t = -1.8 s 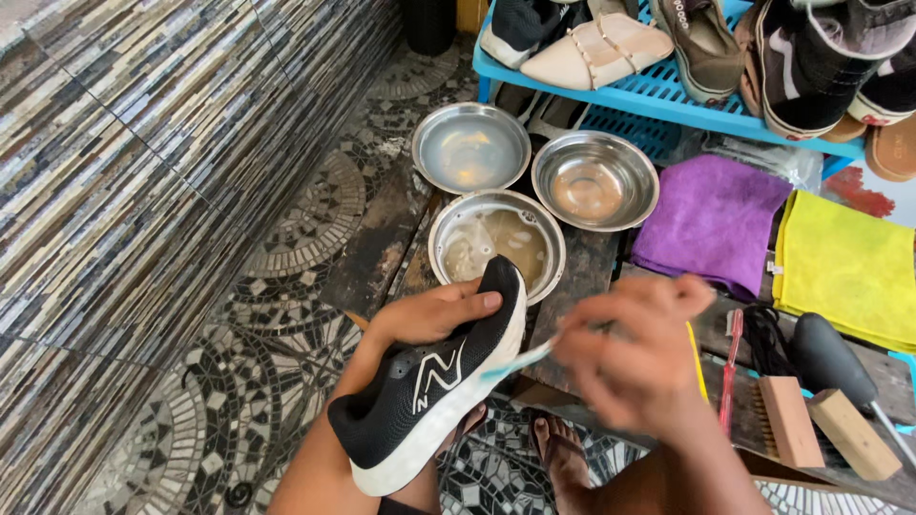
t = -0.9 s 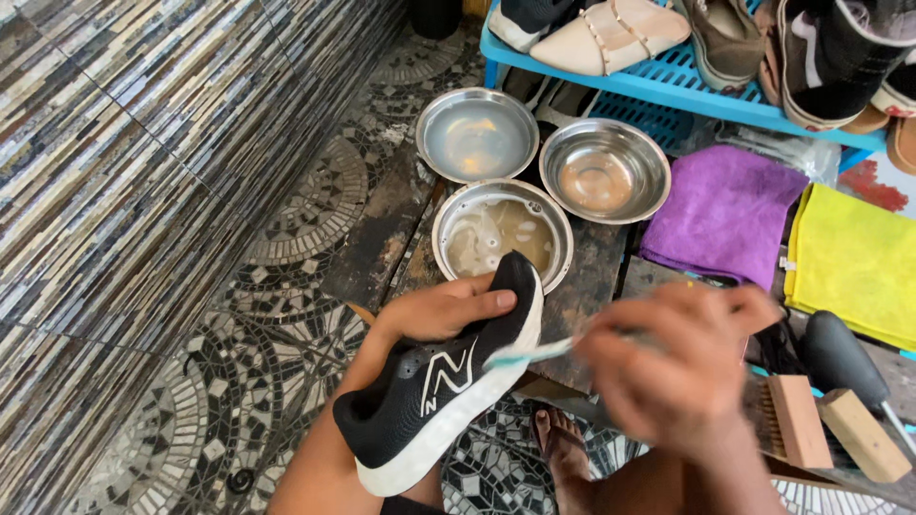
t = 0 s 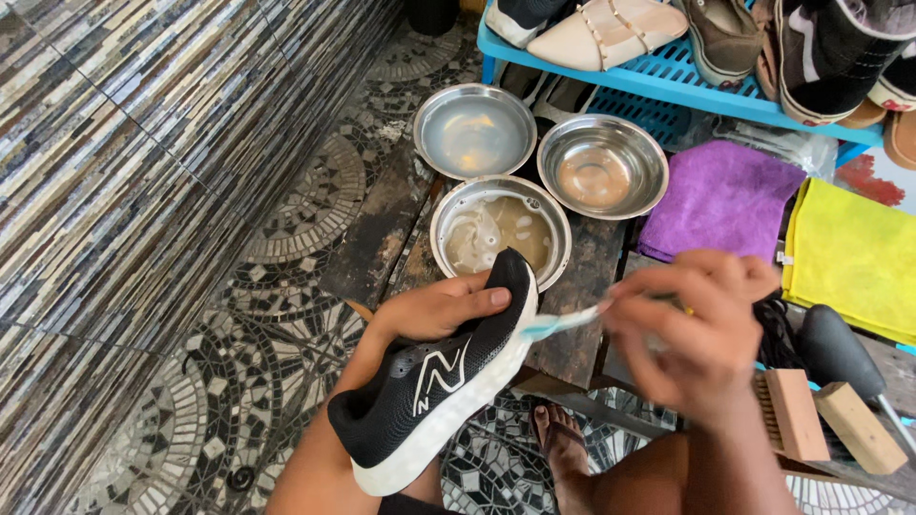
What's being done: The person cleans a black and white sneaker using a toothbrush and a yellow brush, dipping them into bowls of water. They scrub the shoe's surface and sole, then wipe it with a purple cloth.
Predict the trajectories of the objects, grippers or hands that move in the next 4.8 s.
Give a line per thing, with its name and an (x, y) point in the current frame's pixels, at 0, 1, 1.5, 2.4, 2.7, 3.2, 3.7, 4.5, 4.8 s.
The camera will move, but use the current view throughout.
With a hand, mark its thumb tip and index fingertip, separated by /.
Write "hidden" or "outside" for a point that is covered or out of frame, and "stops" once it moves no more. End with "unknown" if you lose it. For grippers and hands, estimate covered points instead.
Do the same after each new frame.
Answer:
black and white sneaker: (437, 378) (438, 390) (441, 397) (435, 393) (441, 395) (442, 393) (448, 390) (442, 376) (439, 335)
white and teal toothbrush: (604, 309) (601, 300) (612, 269) (617, 285) (614, 289) (617, 313) (589, 364) (580, 340) (656, 279)
left hand: (502, 296)/(522, 299) (503, 316)/(534, 307) (510, 336)/(541, 331) (504, 329)/(535, 320) (505, 328)/(535, 320) (507, 322)/(539, 315) (512, 321)/(542, 318) (506, 291)/(530, 281) (456, 271)/(451, 280)
right hand: (615, 307)/(609, 313) (599, 307)/(594, 310) (594, 283)/(597, 282) (607, 294)/(605, 290) (605, 305)/(603, 300) (613, 330)/(609, 323) (591, 372)/(586, 372) (586, 340)/(578, 351) (649, 280)/(656, 285)

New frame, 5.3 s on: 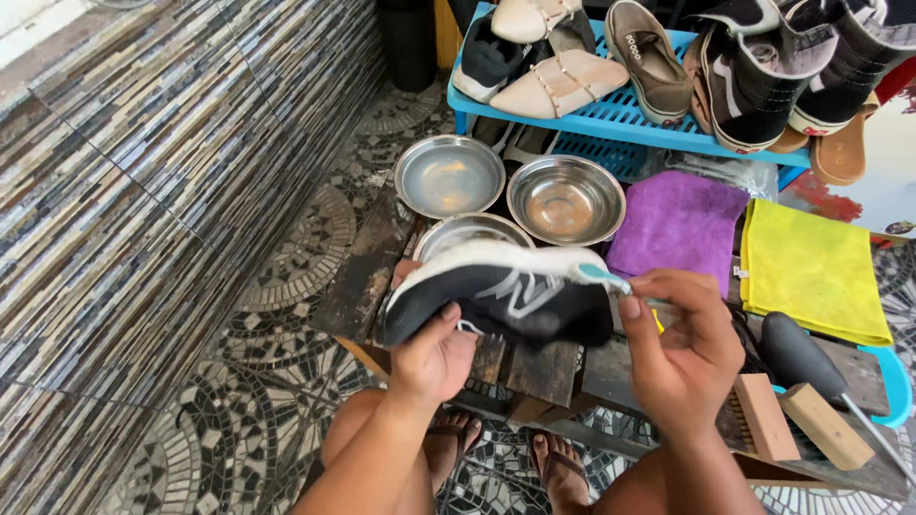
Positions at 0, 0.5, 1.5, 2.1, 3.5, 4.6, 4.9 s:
black and white sneaker: (498, 295) (506, 324) (484, 349) (502, 268) (518, 316) (522, 320) (522, 325)
white and teal toothbrush: (638, 293) (634, 298) (589, 338) (616, 253) (591, 288) (594, 287) (602, 285)
left hand: (453, 308)/(427, 273) (466, 320)/(437, 272) (477, 344)/(455, 316) (465, 262)/(456, 228) (521, 307)/(512, 281) (527, 308)/(519, 284) (528, 312)/(520, 286)
right hand: (634, 295)/(641, 290) (631, 308)/(644, 297) (575, 339)/(583, 339) (617, 255)/(621, 253) (594, 287)/(589, 292) stops

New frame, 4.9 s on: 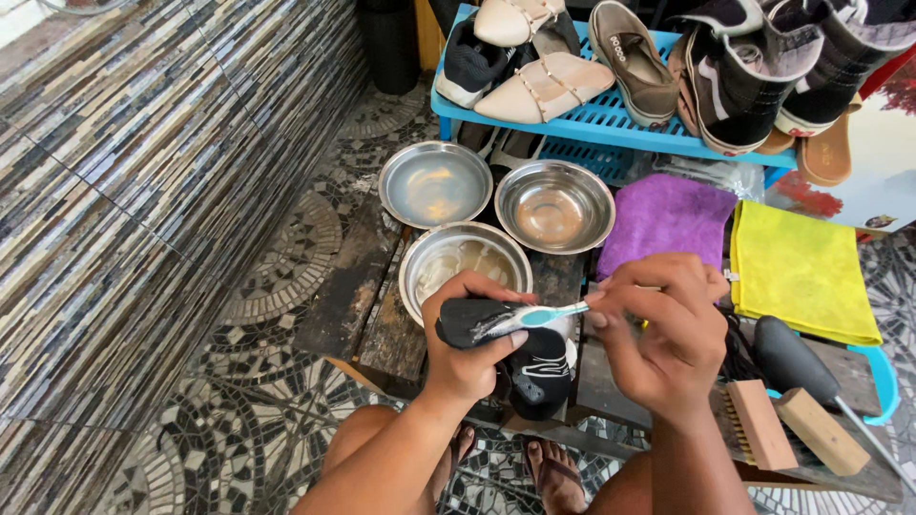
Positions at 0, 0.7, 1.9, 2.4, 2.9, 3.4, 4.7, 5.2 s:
black and white sneaker: (512, 346) (499, 342) (484, 330) (479, 328) (482, 323) (480, 321) (482, 326) (482, 328)
white and teal toothbrush: (595, 305) (586, 299) (571, 299) stops
left hand: (519, 334)/(510, 304) (505, 326)/(485, 297) (473, 330)/(462, 293) (469, 316)/(447, 298) (472, 317)/(450, 292) (467, 314)/(447, 290) (469, 320)/(453, 292) (457, 313)/(447, 283)
right hand: (590, 309)/(589, 314) (572, 303)/(573, 299) (558, 301)/(563, 298) (552, 300)/(558, 293) (544, 296)/(550, 293) (551, 289)/(557, 286) stops

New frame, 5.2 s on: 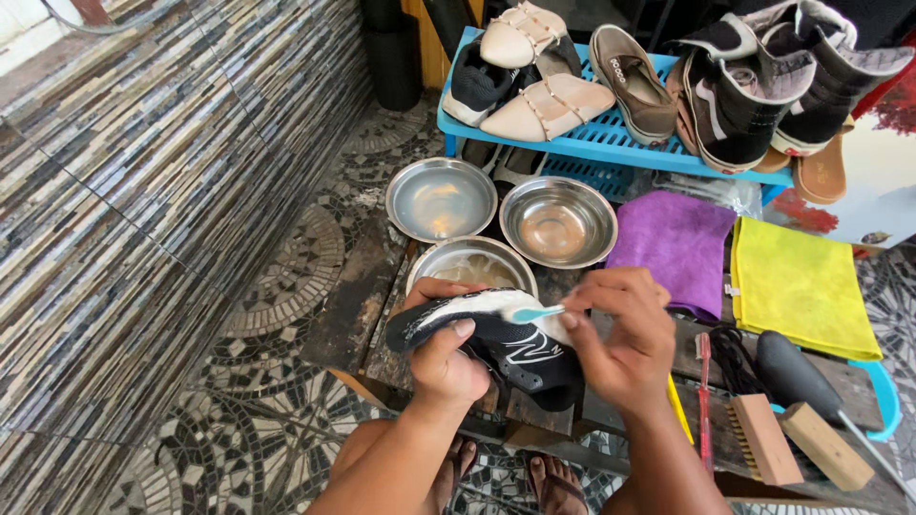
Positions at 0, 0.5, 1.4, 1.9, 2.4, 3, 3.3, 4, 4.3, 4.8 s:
black and white sneaker: (491, 340) (491, 338) (448, 334) (464, 339) (467, 340) (507, 366) (511, 365) (514, 364) (513, 358) (509, 356)
white and teal toothbrush: (575, 306) (574, 302) (548, 332) (538, 355) (536, 366) (559, 347) (567, 333) (563, 331) (574, 327) (570, 324)
left hand: (467, 325)/(456, 296) (481, 329)/(463, 302) (436, 361)/(428, 311) (462, 357)/(448, 314) (461, 362)/(457, 316) (507, 357)/(500, 323) (506, 350)/(499, 320) (516, 350)/(506, 320) (501, 344)/(493, 314) (496, 342)/(487, 308)
right hand: (561, 309)/(568, 306) (559, 306)/(565, 301) (534, 336)/(536, 330) (532, 358)/(539, 357) (528, 366)/(527, 365) (555, 342)/(557, 339) (567, 334)/(565, 334) (561, 326)/(560, 328) (568, 326)/(567, 323) (565, 324)/(566, 323)

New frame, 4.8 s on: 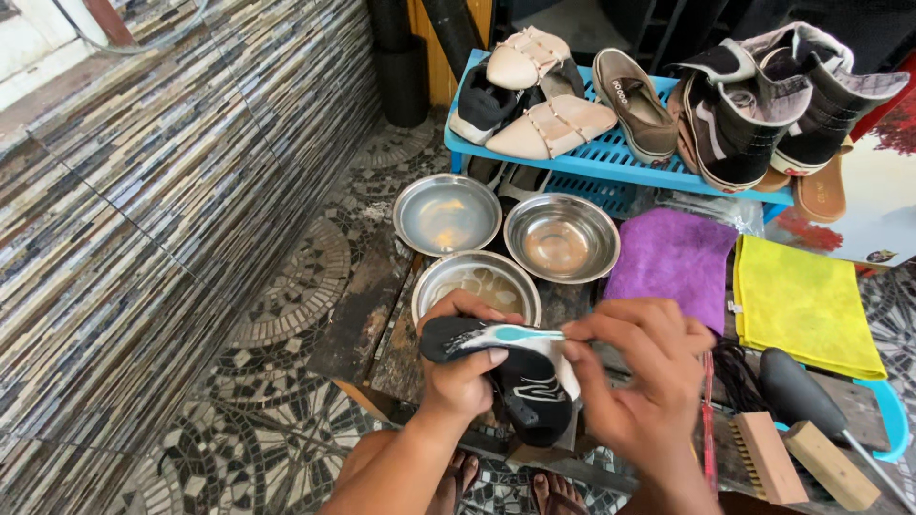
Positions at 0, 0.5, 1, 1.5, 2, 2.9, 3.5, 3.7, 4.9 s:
black and white sneaker: (512, 368) (507, 364) (501, 365) (511, 377) (522, 408) (519, 406) (544, 427) (538, 421) (403, 398)
white and teal toothbrush: (572, 336) (583, 330) (564, 326) (590, 332) (592, 322) (607, 345) (589, 328) (597, 331) (534, 310)
left hand: (500, 354)/(491, 320) (483, 342)/(479, 312) (479, 342)/(475, 310) (453, 319)/(462, 297) (493, 319)/(518, 299) (484, 332)/(511, 329) (540, 383)/(554, 358) (524, 371)/(534, 340) (434, 297)/(465, 303)
right hand: (568, 337)/(569, 336) (575, 331)/(580, 330) (556, 328)/(561, 325) (585, 331)/(584, 330) (586, 325)/(587, 320) (601, 344)/(606, 342) (588, 325)/(588, 325) (597, 329)/(599, 329) (533, 314)/(537, 308)

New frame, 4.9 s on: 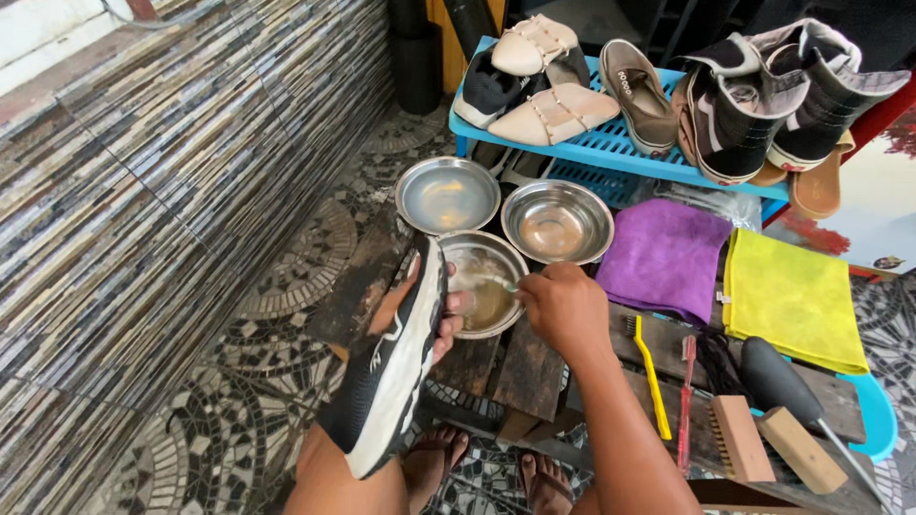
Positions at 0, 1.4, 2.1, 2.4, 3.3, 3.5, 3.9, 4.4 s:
black and white sneaker: (389, 360) (376, 365) (374, 365) (381, 363) (455, 368) (449, 368) (403, 350) (368, 335)
white and teal toothbrush: (524, 292) (537, 299) (539, 285) (532, 305) (606, 357) (605, 371) (605, 371) hidden
yellow brush: (651, 376) (651, 376) (651, 376) (651, 376) (651, 376) (651, 376) (649, 353) (465, 203)
left hand: (424, 269)/(452, 276) (392, 272)/(438, 280) (395, 274)/(444, 282) (401, 274)/(451, 283) (491, 289)/(533, 308) (484, 287)/(525, 304) (430, 268)/(470, 278) (383, 249)/(423, 256)
right hand: (522, 294)/(526, 289) (545, 318)/(548, 306) (548, 310)/(556, 321) (547, 316)/(555, 341) (604, 363)/(625, 376) (642, 359)/(655, 368) (665, 368)/(688, 368) (507, 219)/(512, 209)

